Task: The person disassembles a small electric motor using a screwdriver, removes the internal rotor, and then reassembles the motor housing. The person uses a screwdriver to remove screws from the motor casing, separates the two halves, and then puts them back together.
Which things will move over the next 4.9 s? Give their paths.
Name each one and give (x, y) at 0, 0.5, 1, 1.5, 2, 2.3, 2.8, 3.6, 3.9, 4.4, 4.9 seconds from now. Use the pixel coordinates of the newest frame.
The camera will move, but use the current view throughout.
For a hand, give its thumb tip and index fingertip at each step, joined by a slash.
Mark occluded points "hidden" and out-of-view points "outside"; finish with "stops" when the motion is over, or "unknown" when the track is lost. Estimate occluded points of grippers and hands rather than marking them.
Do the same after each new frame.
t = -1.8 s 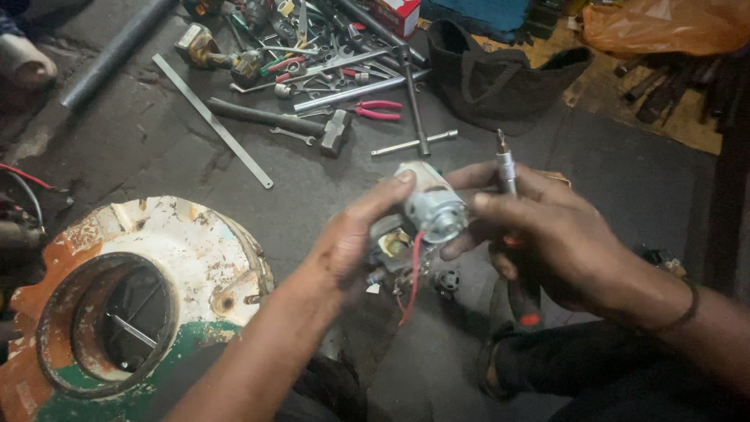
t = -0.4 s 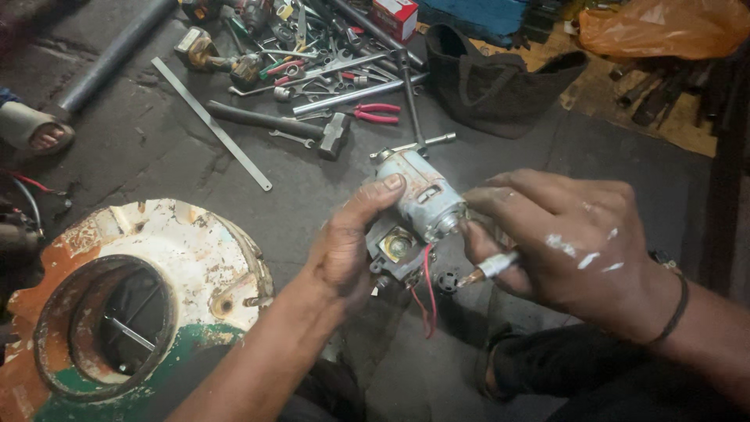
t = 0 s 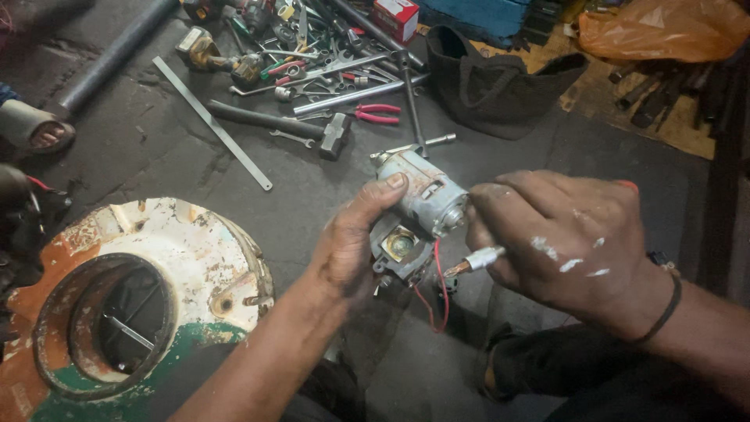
silver electric motor with red wire: (423, 195) (402, 180) (416, 189) (418, 190) (419, 191) (405, 181) (389, 172) (373, 156) (363, 155) (372, 158) (381, 163)
dark grey plastic pump housing: (401, 249) (381, 236) (395, 246) (395, 246) (398, 244) (389, 240) (374, 229) (365, 213) (361, 209) (361, 215) (367, 220)
screwdriver with red and black handle: (533, 237) (535, 210) (530, 230) (535, 223) (527, 218) (520, 209) (493, 236) (524, 145) (553, 122) (572, 132) (594, 110)
left hand: (394, 184)/(423, 185) (365, 169)/(404, 165) (387, 187)/(419, 189) (394, 188)/(421, 192) (398, 186)/(422, 188) (375, 177)/(409, 178) (354, 168)/(389, 168) (339, 149)/(367, 146) (332, 151)/(361, 147) (332, 153)/(368, 153) (345, 156)/(373, 152)
right hand: (465, 210)/(480, 203) (491, 208)/(490, 189) (466, 222)/(478, 202) (472, 222)/(489, 211) (472, 201)/(487, 221) (467, 202)/(464, 212) (475, 197)/(463, 194) (547, 112)/(529, 118) (559, 94)/(505, 141) (515, 159)/(523, 122) (533, 137)/(536, 105)

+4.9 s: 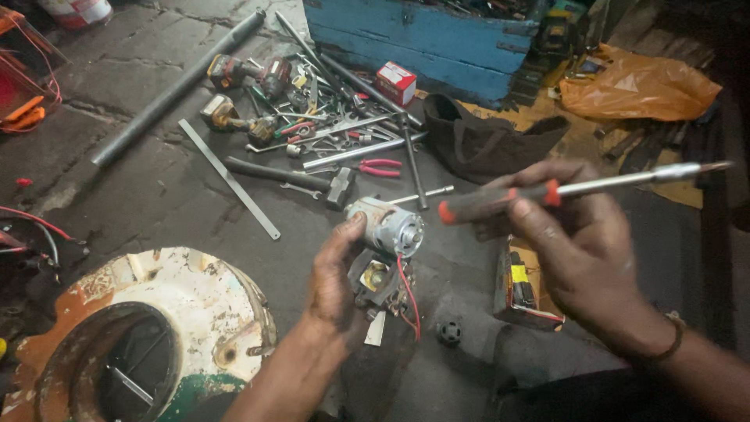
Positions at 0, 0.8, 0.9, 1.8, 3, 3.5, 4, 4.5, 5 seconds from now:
silver electric motor with red wire: (388, 227) (391, 228) (392, 227) (385, 226) (382, 226) (379, 223) (383, 225) (442, 267) (437, 261)
dark grey plastic pump housing: (375, 279) (379, 279) (379, 281) (379, 279) (376, 278) (374, 275) (375, 277) (410, 310) (422, 331)
screwdriver with red and black handle: (568, 190) (512, 204) (511, 204) (529, 260) (450, 263) (456, 261) (473, 237) (481, 263) (480, 256)
left hand: (356, 222)/(380, 216) (360, 220)/(386, 216) (362, 222)/(387, 220) (361, 220)/(388, 216) (354, 222)/(379, 219) (348, 219)/(378, 219) (357, 219)/(381, 218) (424, 250)/(430, 259) (429, 256)/(451, 266)
right hand: (519, 210)/(521, 183) (519, 189)/(492, 191) (519, 190)/(492, 193) (474, 246)/(496, 228) (451, 286)/(453, 260) (454, 277)/(456, 257) (466, 256)/(449, 246) (459, 282)/(443, 263) (452, 275)/(450, 258)

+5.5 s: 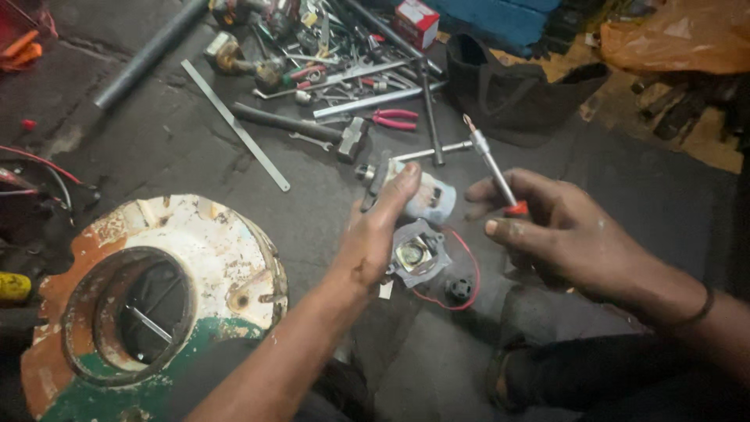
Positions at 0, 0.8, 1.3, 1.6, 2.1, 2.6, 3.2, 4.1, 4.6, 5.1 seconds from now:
silver electric motor with red wire: (420, 195) (390, 172) (330, 148) (306, 150) (373, 183) (378, 185) (349, 195) (404, 237) (404, 267) (406, 282)
dark grey plastic pump housing: (416, 254) (396, 236) (360, 208) (352, 199) (404, 233) (419, 245) (491, 177) (460, 219) (450, 222) (441, 208)
screwdriver with red and black handle: (514, 207) (506, 222) (493, 220) (487, 224) (458, 236) (464, 228) (550, 152) (512, 181) (501, 182) (502, 182)
left hand: (407, 170)/(431, 192) (374, 152)/(403, 170) (281, 122)/(362, 143) (261, 134)/(343, 139) (345, 158)/(395, 175) (365, 157)/(395, 176) (365, 184)/(362, 186) (399, 181)/(412, 199) (410, 199)/(425, 203) (427, 181)/(448, 212)
right hand: (487, 227)/(476, 203) (490, 245)/(471, 221) (495, 245)/(487, 211) (489, 256)/(476, 216) (427, 270)/(440, 212) (443, 273)/(441, 219) (518, 152)/(515, 155) (481, 193)/(481, 183) (476, 194)/(473, 191) (491, 183)/(480, 197)

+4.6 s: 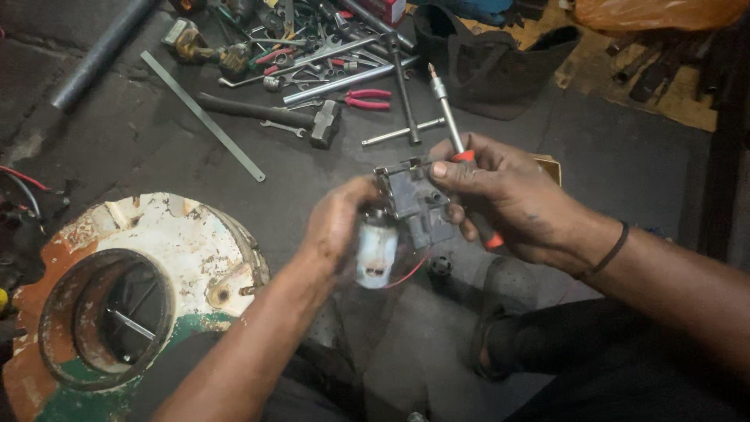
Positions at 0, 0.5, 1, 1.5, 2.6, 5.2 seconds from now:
silver electric motor with red wire: (376, 251) (375, 266) (339, 214) (343, 217) (350, 222) (358, 172)
dark grey plastic pump housing: (417, 202) (406, 188) (318, 126) (322, 128) (322, 138) (327, 109)
screwdriver with red and black handle: (463, 156) (465, 156) (448, 217) (439, 211) (457, 213) (451, 166)
left hand: (375, 181)/(394, 184) (388, 161)/(415, 191) (295, 118)/(339, 136) (317, 125)/(339, 141) (335, 143)/(352, 151) (347, 88)/(368, 101)
right hand: (437, 170)/(436, 168) (453, 158)/(446, 173) (448, 239)/(430, 195) (441, 230)/(419, 184) (457, 222)/(436, 192) (461, 150)/(444, 158)

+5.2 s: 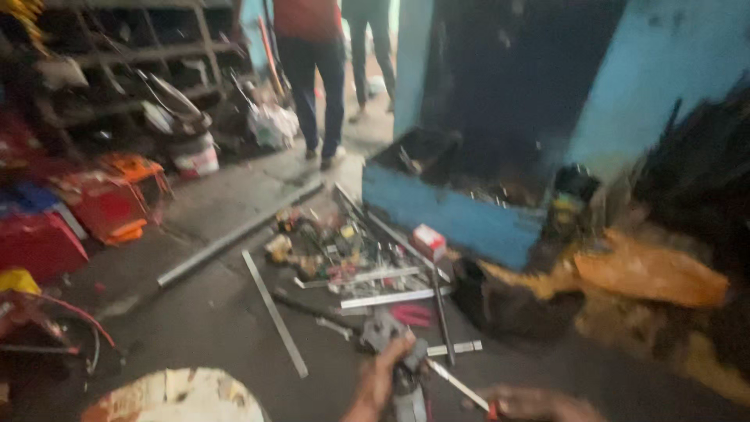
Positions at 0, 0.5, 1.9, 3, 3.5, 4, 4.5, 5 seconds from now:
silver electric motor with red wire: (409, 399) (404, 412) (406, 421) (405, 417) (404, 405) (403, 404) (402, 402) (399, 409)
dark grey plastic pump housing: (391, 340) (391, 342) (387, 350) (384, 345) (379, 339) (380, 337) (375, 341) (374, 344)
screwdriver with red and black handle: (490, 409) (489, 417) (482, 417) (480, 399) (474, 396) (468, 384) stops
left hand: (411, 328)/(422, 338) (406, 339)/(411, 348) (403, 344)/(408, 359) (399, 342)/(406, 358) (390, 331)/(401, 349) (386, 330)/(396, 343) (386, 329)/(398, 345) (381, 337)/(391, 345)
right hand: (499, 396)/(482, 399) (501, 404)/(470, 412) outside/(467, 402) (497, 419)/(486, 387) (500, 401)/(469, 385) outside/(469, 382) (497, 378)/(456, 402) (491, 415)/(471, 372)

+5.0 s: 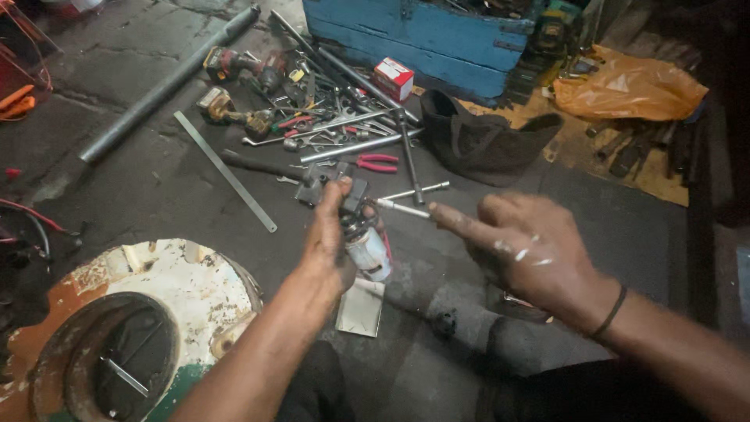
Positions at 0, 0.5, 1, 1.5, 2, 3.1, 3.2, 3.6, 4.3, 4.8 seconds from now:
screwdriver with red and black handle: (439, 218) (431, 229) (437, 220) (430, 228) (434, 219) (427, 227) (427, 227) (431, 217) (425, 237) (433, 242)
left hand: (339, 181)/(353, 189) (324, 184)/(349, 195) (335, 183)/(352, 197) (335, 180)/(350, 199) (328, 175)/(343, 186) (329, 181)/(344, 199) (327, 178)/(347, 197) (332, 179)/(338, 187) (332, 184)/(349, 205) (331, 182)/(346, 193)
right hand: (463, 246)/(443, 206) (463, 224)/(430, 252) (452, 241)/(447, 201) (457, 251)/(445, 218) (472, 221)/(441, 219) (447, 259)/(430, 216) (454, 255)/(427, 208) (480, 203)/(438, 215) (447, 277)/(428, 240) (446, 252)/(425, 234)

